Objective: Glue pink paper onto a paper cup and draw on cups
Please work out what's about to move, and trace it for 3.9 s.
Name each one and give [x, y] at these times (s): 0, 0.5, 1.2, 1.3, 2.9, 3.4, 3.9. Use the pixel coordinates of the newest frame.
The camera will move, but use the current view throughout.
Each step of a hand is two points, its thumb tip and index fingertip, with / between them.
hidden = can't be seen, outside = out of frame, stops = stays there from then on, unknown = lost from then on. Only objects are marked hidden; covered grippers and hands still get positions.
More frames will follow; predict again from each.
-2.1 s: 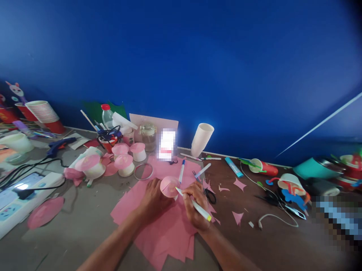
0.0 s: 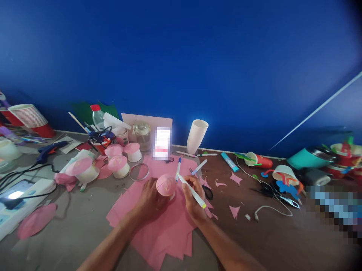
white paper cup with pink paper top: [166, 187] [167, 188] [160, 182] [159, 181] [126, 164] [115, 160] [115, 158]
white marker with yellow end: [192, 191] [193, 192] [193, 192] [193, 192] [185, 191] stops
right hand: [185, 184]/[183, 183] [186, 181]/[184, 180] [184, 181]/[182, 181] [184, 181]/[182, 181] [177, 184]/[175, 183] stops

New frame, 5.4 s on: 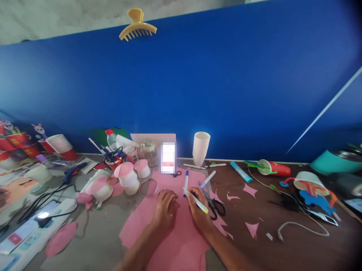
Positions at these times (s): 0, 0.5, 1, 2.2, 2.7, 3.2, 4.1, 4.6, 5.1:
white marker with yellow end: [196, 201] [195, 200] [193, 199] hidden hidden hidden [207, 197] [193, 222] [201, 213]
plain white paper cup: [201, 143] [201, 143] [201, 143] [202, 141] [200, 122] [178, 185] [186, 203] [182, 199] [182, 202]
left hand: [174, 198]/[178, 200] [175, 195]/[177, 206] [177, 186]/[181, 184] [197, 139]/[201, 143] [196, 121]/[194, 126] [173, 186]/[175, 185] [188, 203]/[189, 189] [186, 203]/[187, 195] [189, 205]/[186, 193]

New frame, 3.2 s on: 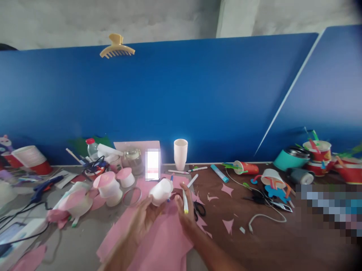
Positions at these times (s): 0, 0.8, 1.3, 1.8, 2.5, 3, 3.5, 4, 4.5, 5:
white marker with yellow end: hidden [187, 201] [171, 225] [180, 216] [180, 218] [180, 219] [180, 218] [180, 218] [181, 216] [180, 215]
plain white paper cup: [161, 192] [168, 209] [164, 205] [164, 208] stops
left hand: [156, 193]/[158, 192] [169, 208]/[172, 195] [167, 208]/[170, 201] [170, 209]/[169, 199] [172, 211]/[169, 200] stops

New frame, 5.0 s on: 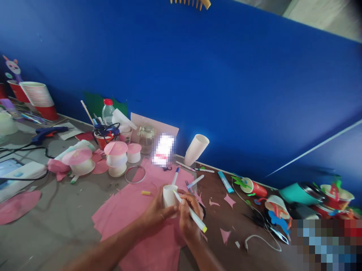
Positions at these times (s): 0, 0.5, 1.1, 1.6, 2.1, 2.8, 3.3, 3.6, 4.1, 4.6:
white marker with yellow end: [190, 212] [192, 209] [193, 209] [189, 213] [189, 213] [192, 210] [195, 207] [192, 208] [192, 198] [189, 201]
right hand: [184, 199]/[179, 198] [185, 199]/[180, 197] [188, 196]/[182, 200] [184, 202]/[178, 203] [183, 201]/[178, 202] [188, 199]/[180, 200] [190, 195]/[183, 199] [188, 196]/[181, 200] [190, 191]/[187, 184] [185, 196]/[184, 185]

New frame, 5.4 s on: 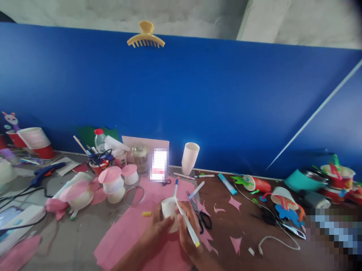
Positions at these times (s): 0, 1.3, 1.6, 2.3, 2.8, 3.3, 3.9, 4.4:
right hand: [179, 214]/[177, 206] [178, 216]/[173, 212] [180, 216]/[175, 211] [182, 209]/[176, 207] [184, 213]/[178, 210] stops

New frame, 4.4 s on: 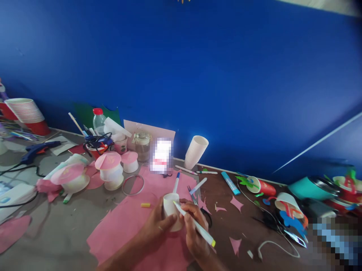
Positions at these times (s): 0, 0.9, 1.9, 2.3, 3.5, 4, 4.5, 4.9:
white marker with yellow end: [195, 224] [198, 217] [194, 226] [197, 220] [197, 219] [200, 215] [193, 227] [192, 227]
right hand: [188, 213]/[182, 209] [191, 205]/[183, 206] [186, 215]/[179, 212] [190, 208]/[183, 210] [191, 208]/[183, 210] [195, 205]/[189, 201] [188, 216]/[181, 211] [185, 217]/[179, 214]

